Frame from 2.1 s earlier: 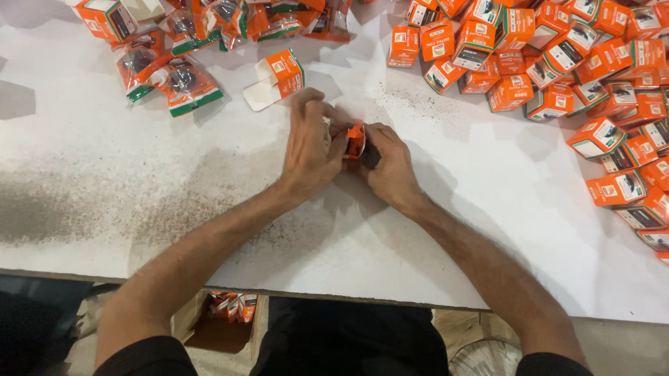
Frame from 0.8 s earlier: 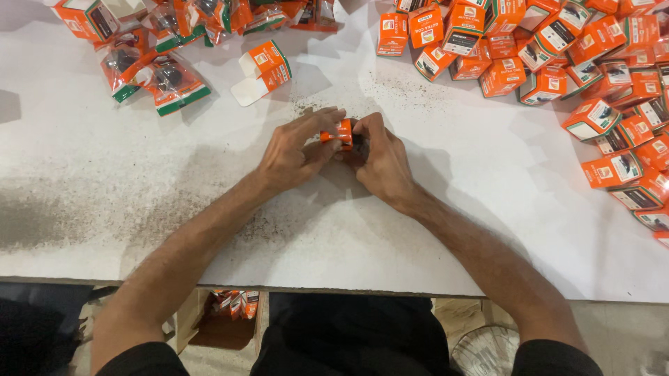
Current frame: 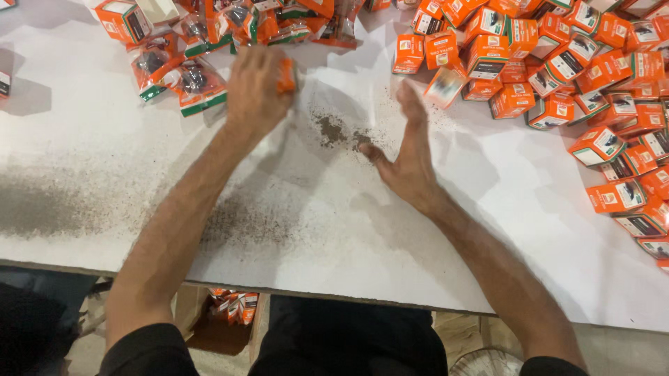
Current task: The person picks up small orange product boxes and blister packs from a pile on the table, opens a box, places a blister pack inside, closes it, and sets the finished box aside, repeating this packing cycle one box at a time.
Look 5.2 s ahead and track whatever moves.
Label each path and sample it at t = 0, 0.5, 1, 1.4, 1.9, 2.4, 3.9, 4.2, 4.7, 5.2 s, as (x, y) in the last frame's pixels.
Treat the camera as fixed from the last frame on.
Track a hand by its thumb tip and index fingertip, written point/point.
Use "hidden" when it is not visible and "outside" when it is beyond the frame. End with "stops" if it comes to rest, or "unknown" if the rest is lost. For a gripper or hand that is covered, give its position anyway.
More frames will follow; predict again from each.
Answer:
small orange product box: (445, 86) (432, 107) stops
small orange product box: (284, 75) (349, 140) (365, 152) (359, 148) (344, 139) (345, 145) (468, 83) stops
orange and green plastic pack: (197, 84) (206, 95) (350, 143) (348, 139) hidden hidden hidden hidden hidden hidden
small orange product box: hidden hidden hidden hidden hidden hidden hidden (364, 125) (350, 140) (360, 152)
orange and green plastic pack: hidden hidden hidden (244, 27) (244, 27) (244, 27) (244, 27) (244, 27) (293, 110) (345, 138)
left hand: (302, 97)/(295, 63) (194, 100)/(218, 81) (333, 153)/(334, 141) (341, 150)/(345, 136) (340, 136)/(336, 129) (345, 130)/(342, 123) unknown
right hand: (364, 141)/(412, 85) (346, 160)/(358, 127) (348, 167)/(354, 147) (347, 168)/(352, 139) (357, 165)/(353, 130) (350, 161)/(354, 131) (363, 136)/(379, 102) (358, 139)/(376, 104) (342, 161)/(347, 126) (347, 167)/(345, 129)

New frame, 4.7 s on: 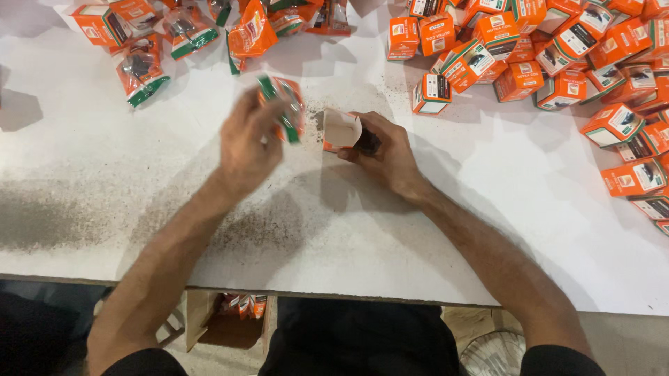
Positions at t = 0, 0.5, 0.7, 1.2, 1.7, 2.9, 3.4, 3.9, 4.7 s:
small orange product box: (347, 133) (358, 144) (359, 142) (347, 132) (335, 130) (345, 135) (340, 137) hidden hidden
orange and green plastic pack: (282, 107) (340, 132) (341, 130) (339, 126) (332, 128) hidden hidden hidden hidden
left hand: (272, 115)/(283, 93) (339, 149)/(340, 128) (348, 148)/(342, 127) (343, 120)/(325, 94) (322, 113)/(334, 117) (338, 142)/(337, 135) (326, 163)/(337, 143) (305, 147)/(307, 122) outside
right hand: (340, 155)/(344, 118) (346, 160)/(341, 121) (349, 157)/(345, 118) (346, 158)/(353, 111) (347, 158)/(344, 115) (348, 155)/(362, 117) (348, 155)/(346, 106) (446, 53)/(450, 16) (407, 73)/(431, 36)

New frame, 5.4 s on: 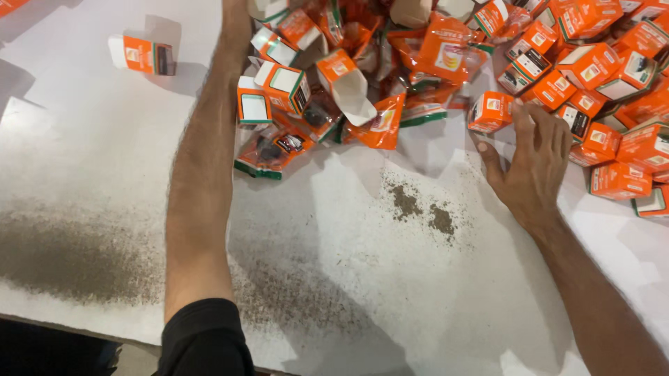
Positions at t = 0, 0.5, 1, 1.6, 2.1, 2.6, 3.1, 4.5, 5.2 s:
small orange product box: (248, 101) (288, 120) (397, 187) (406, 204) (418, 215) (410, 210) (401, 203) (559, 154) (559, 154)
orange and green plastic pack: (257, 149) (292, 179) (292, 179) (368, 187) (421, 219) (414, 211) (405, 213) hidden hidden
small orange product box: hidden (370, 113) (370, 113) (370, 113) (370, 113) (370, 113) (370, 113) (373, 117) (437, 194)
orange and green plastic pack: (379, 121) (379, 121) (379, 121) (379, 121) (379, 121) (379, 121) (379, 121) (379, 121) (413, 145)
orange and green plastic pack: (307, 107) (341, 132) stops
small orange product box: (177, 120) (222, 156) stops
right hand: (479, 142)/(519, 109) (483, 140)/(529, 111) (394, 224)/(408, 177) (400, 231)/(415, 191) (405, 233)/(418, 198) (411, 227)/(422, 189) (415, 228)/(411, 199) (446, 194)/(489, 168) (423, 212)/(432, 174)

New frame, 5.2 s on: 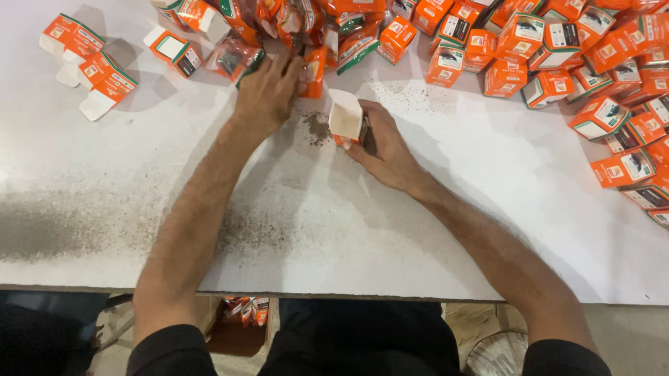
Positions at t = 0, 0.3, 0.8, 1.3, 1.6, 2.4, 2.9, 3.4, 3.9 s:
small orange product box: (347, 119) (353, 129) (358, 139) (351, 143) (334, 138) (338, 141) (340, 125) hidden hidden
orange and green plastic pack: (310, 73) (316, 121) (345, 133) (341, 134) hidden hidden hidden hidden hidden
left hand: (296, 83)/(300, 57) (307, 138)/(305, 117) (337, 146)/(343, 116) (329, 130)/(323, 111) (330, 127)/(321, 121) (333, 152)/(334, 134) (329, 152)/(334, 132) unknown
right hand: (346, 144)/(349, 108) (345, 150)/(362, 109) (353, 150)/(343, 123) (345, 159)/(348, 117) (348, 157)/(334, 123) (344, 157)/(349, 126) (363, 144)/(356, 127) (346, 137)/(370, 81) (338, 137)/(349, 98)

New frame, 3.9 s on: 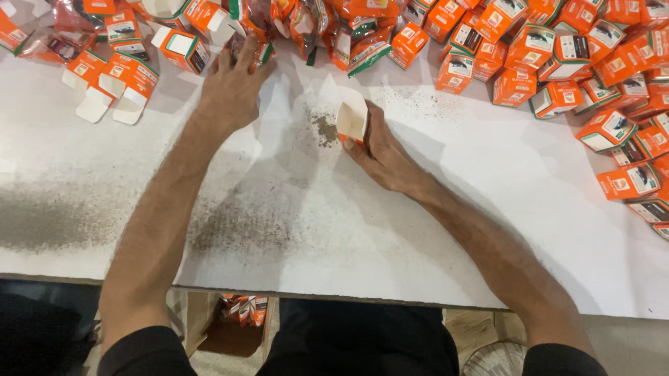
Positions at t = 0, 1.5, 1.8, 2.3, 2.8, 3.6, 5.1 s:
orange and green plastic pack: (249, 49) (346, 130) (342, 133) hidden hidden hidden hidden
small orange product box: (352, 120) (348, 135) (343, 135) (349, 135) (346, 132) (454, 74) (454, 74)
small orange product box: hidden hidden hidden hidden hidden (365, 121) (369, 142)
orange and green plastic pack: hidden hidden hidden hidden hidden (300, 33) (357, 150)
left hand: (252, 85)/(271, 56) (346, 121)/(340, 122) (330, 122)/(336, 121) (343, 153)/(347, 133) (338, 154)/(342, 140) (318, 48)/(310, 34) (345, 158)/(364, 126)
right hand: (346, 140)/(358, 102) (352, 154)/(359, 116) (353, 155)/(349, 125) (354, 152)/(368, 122) (359, 152)/(353, 139) (357, 147)/(370, 103) (356, 157)/(360, 125)

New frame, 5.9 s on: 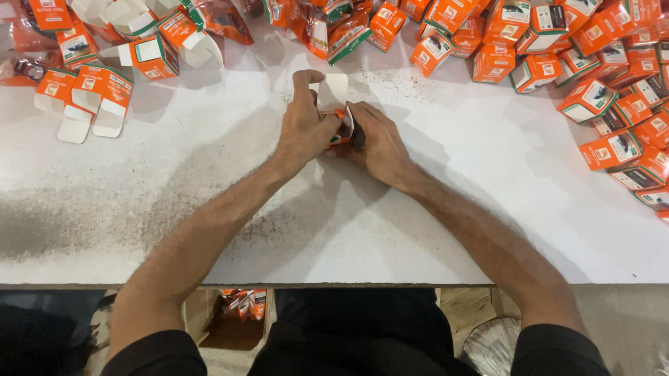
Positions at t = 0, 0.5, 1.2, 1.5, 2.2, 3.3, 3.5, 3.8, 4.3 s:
small orange product box: (154, 56) (154, 56) (154, 56) (154, 56) (154, 56) (179, 35) (329, 136) (343, 107) (346, 121)
orange and green plastic pack: hidden hidden hidden hidden hidden (259, 100) (259, 100) (289, 104) (278, 60)
left hand: (334, 116)/(317, 77) (340, 114)/(327, 89) (329, 115)/(319, 112) (323, 116)/(333, 115) (331, 139)/(333, 128) (197, 69)/(183, 34) (325, 143)/(319, 114) (280, 117)/(300, 85) (277, 84)/(272, 74)
right hand: (334, 155)/(334, 113) (335, 152)/(335, 111) (341, 146)/(340, 111) (346, 147)/(341, 120) (339, 147)/(356, 117) (331, 134)/(352, 85) (332, 156)/(337, 96) (354, 119)/(367, 79) (341, 148)/(351, 111)

